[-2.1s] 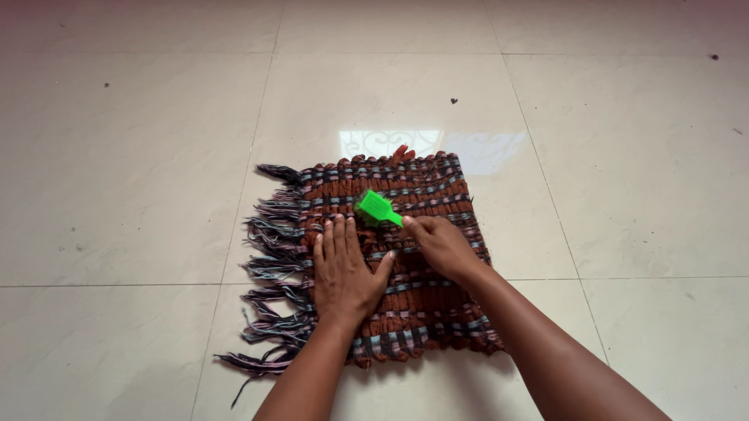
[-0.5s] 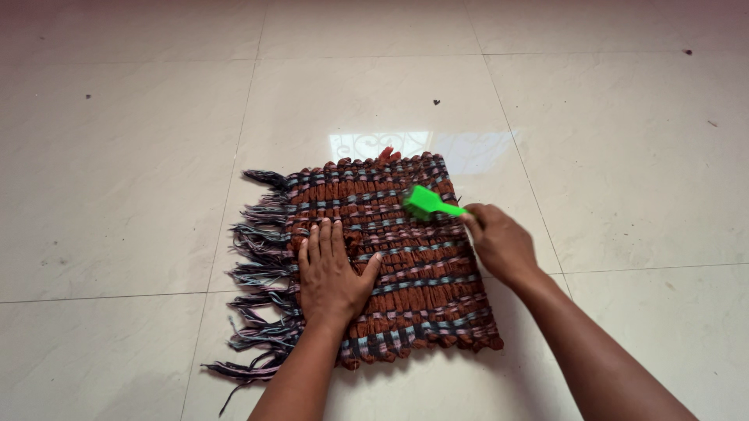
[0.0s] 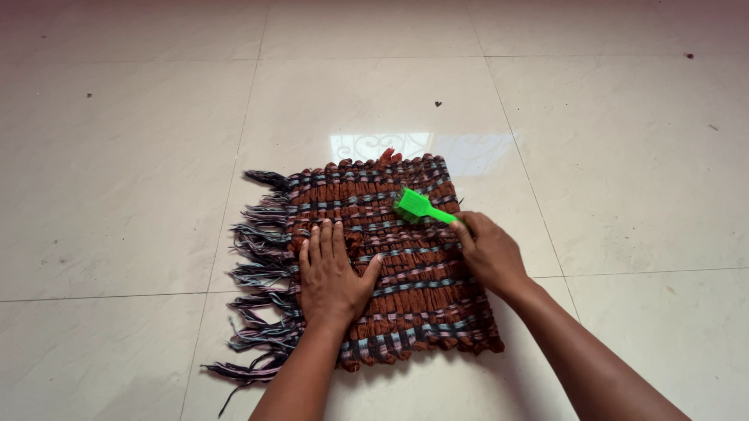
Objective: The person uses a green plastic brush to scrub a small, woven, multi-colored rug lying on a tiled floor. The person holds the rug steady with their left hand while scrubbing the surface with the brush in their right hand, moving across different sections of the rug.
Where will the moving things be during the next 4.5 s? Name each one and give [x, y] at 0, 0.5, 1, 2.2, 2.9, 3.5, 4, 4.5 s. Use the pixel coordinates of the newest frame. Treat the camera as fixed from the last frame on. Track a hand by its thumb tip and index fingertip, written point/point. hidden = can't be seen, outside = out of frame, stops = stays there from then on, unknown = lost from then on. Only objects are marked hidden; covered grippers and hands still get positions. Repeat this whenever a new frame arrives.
green plastic brush: [431, 212] [483, 184] [461, 201] [440, 209] [431, 211] [480, 180] [470, 195] [376, 217]
right hand: [457, 223]/[458, 221] [501, 204]/[501, 207] [487, 216]/[486, 214] [469, 223]/[465, 220] [458, 227]/[454, 223] [501, 202]/[502, 201] [494, 209]/[496, 206] [394, 234]/[392, 248]

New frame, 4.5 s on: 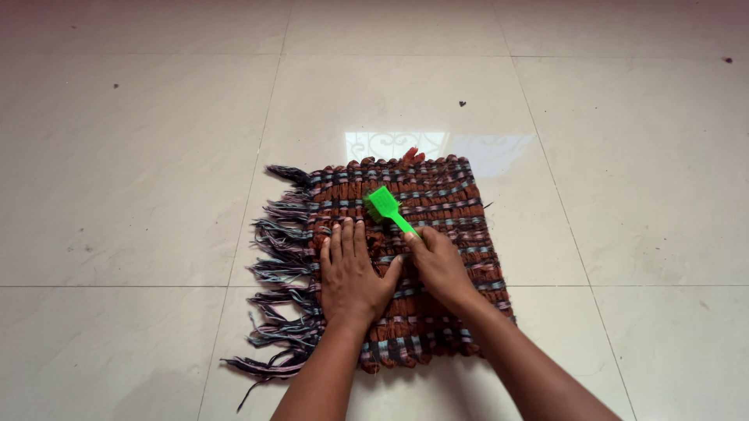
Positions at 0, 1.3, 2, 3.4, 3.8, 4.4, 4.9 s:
green plastic brush: [394, 215] [450, 199] [395, 210] [391, 215] [455, 204] [456, 209] [392, 212]
left hand: [400, 259]/[354, 221] [397, 258]/[354, 221] [397, 259]/[352, 220] [396, 260]/[354, 222] [398, 258]/[354, 222] [398, 258]/[355, 221] [402, 218]/[392, 238]
right hand: [412, 234]/[409, 247] [456, 219]/[444, 232] [402, 235]/[394, 248] [402, 238]/[391, 244] [462, 224]/[451, 233] [459, 225]/[448, 236] [398, 242]/[385, 240]

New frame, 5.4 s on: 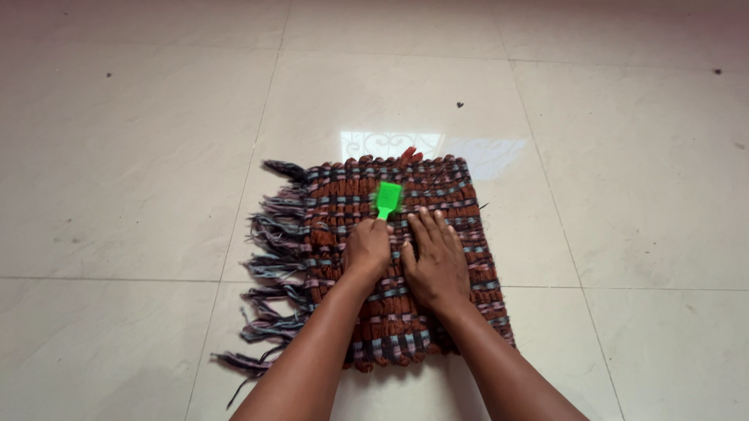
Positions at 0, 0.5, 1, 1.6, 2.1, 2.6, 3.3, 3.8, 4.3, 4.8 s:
green plastic brush: [384, 212] [323, 209] [340, 211] [332, 210] [324, 195] [286, 204] [302, 204] [323, 180] [255, 191] [297, 183]
left hand: [380, 220]/[388, 236] [320, 218]/[329, 231] [331, 223]/[341, 233] [327, 221]/[339, 230] [321, 205]/[334, 215] [285, 209]/[292, 223] [296, 212]/[304, 223] [321, 188]/[329, 197] [256, 196]/[259, 206] [295, 190]/[305, 202]

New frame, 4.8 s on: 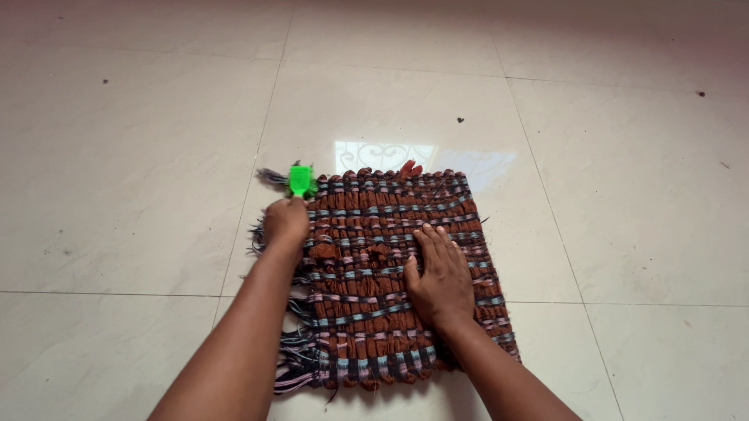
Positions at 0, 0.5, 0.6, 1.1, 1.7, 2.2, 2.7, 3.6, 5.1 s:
green plastic brush: [298, 193] [247, 189] [285, 184] [260, 198] [307, 206] [337, 200] [321, 196] [363, 198] [361, 194]
left hand: [296, 199]/[306, 212] [249, 195]/[254, 207] [284, 195]/[292, 209] [264, 200]/[265, 212] [302, 210]/[311, 228] [336, 206]/[343, 221] [316, 206]/[323, 217] [357, 203]/[363, 222] [358, 203]/[361, 217]

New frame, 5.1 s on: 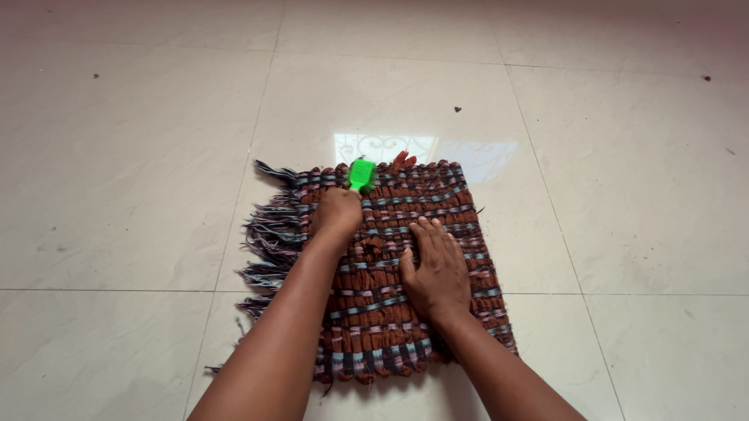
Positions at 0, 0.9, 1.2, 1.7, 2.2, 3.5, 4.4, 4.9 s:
green plastic brush: [356, 186] [316, 190] [371, 196] [323, 180] [367, 204] [396, 189] [406, 198] [376, 184]
left hand: [353, 195]/[357, 209] [315, 195]/[317, 208] [365, 207]/[372, 218] [324, 195]/[326, 204] [376, 208]/[368, 224] [370, 227]/[340, 202] [371, 235]/[345, 198] [372, 235]/[347, 200]
right hand: [406, 254]/[415, 223] [407, 252]/[415, 222] [407, 253]/[415, 223] [405, 252]/[414, 223] [414, 248]/[414, 223] [410, 210]/[406, 221] [423, 218]/[415, 228] [393, 199]/[388, 210]

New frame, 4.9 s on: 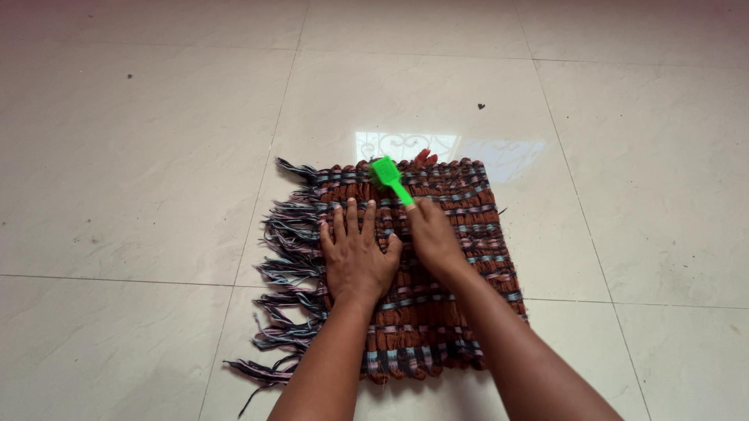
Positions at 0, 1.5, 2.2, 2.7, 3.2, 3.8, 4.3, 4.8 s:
green plastic brush: [397, 186] [401, 187] [446, 194] [455, 197] [461, 197] [444, 201] [448, 201] [441, 202]
right hand: [414, 201]/[408, 212] [422, 206]/[413, 210] [460, 219]/[451, 225] [468, 220]/[457, 224] [475, 222]/[463, 227] [465, 223]/[455, 233] [470, 224]/[460, 232] [463, 224]/[454, 237]

